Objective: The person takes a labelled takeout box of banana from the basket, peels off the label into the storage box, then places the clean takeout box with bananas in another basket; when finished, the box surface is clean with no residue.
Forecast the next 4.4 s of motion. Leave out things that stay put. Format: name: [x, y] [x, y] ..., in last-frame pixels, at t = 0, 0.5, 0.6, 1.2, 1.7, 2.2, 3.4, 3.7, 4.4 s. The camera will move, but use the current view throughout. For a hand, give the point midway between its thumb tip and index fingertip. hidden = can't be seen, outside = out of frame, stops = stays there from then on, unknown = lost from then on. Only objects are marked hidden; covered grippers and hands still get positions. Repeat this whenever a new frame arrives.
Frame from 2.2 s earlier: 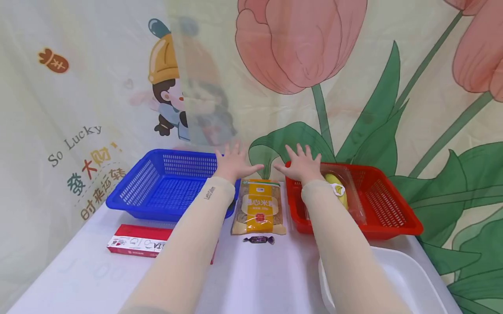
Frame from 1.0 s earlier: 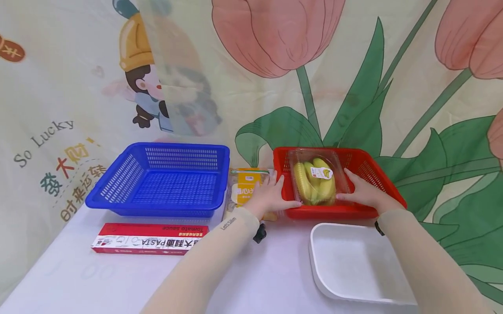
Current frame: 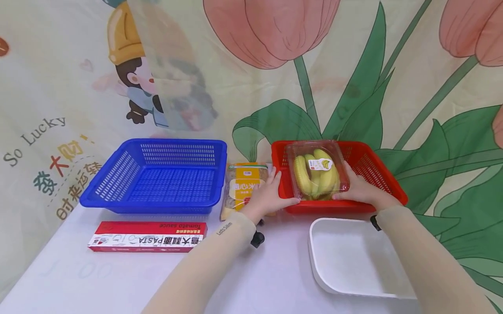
clear plastic box of bananas: [316, 172] [318, 172] [318, 172] [321, 172] [320, 171] [325, 167] [319, 171] [317, 172] [312, 178]
white label sticker with banana picture: [320, 164] [320, 163] [320, 163] [320, 162] [319, 161] [324, 155] [315, 155] [312, 159] [306, 164]
right hand: [335, 177] [335, 178] [335, 178] [337, 178] [335, 179] [340, 175] [341, 179] [342, 179] [348, 175]

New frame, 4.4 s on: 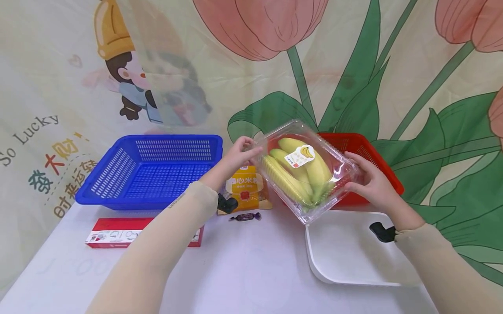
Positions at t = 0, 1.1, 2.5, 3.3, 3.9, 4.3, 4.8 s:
clear plastic box of bananas: [301, 171] [291, 185] [245, 248] [241, 247] stops
white label sticker with banana picture: [299, 157] [294, 172] [244, 240] [240, 239] stops
left hand: [257, 147] [254, 173] [209, 255] [205, 256] stops
right hand: [343, 168] [337, 170] [275, 224] [269, 224] [246, 229] stops

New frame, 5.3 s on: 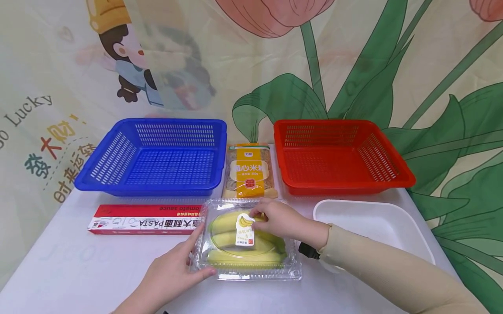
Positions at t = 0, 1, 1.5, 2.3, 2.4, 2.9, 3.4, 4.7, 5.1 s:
white label sticker with banana picture: [245, 230] [245, 230] [245, 230] [282, 210] [288, 208] [325, 210] [348, 218] [333, 248] [332, 250]
left hand: [210, 246] [214, 244] [212, 244] [223, 243] [234, 244] [319, 264] [339, 252] [330, 251] [331, 251]
right hand: [249, 224] [248, 220] [251, 218] [290, 202] [297, 201] [335, 203] [358, 212] [336, 241] [336, 245]

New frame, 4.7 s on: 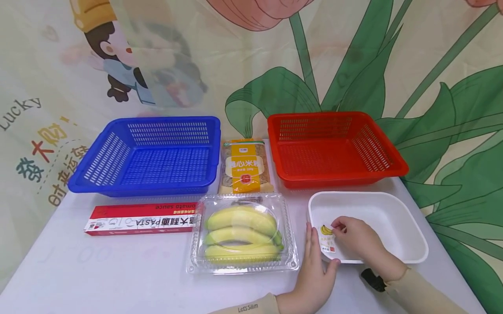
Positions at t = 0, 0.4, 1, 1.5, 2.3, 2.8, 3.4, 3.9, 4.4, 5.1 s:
clear plastic box of bananas: [243, 234] [243, 234] [243, 234] [243, 234] [242, 234] [242, 235] [246, 238] [217, 179] [178, 141] [160, 148]
left hand: [326, 243] [327, 243] [327, 245] [335, 273] [211, 232] [205, 243] [207, 246] [172, 188] [138, 144] [125, 151]
right hand: [332, 233] [332, 237] [332, 232] [316, 226] [273, 240] [272, 243] [280, 247] [253, 189] [207, 142] [179, 146]

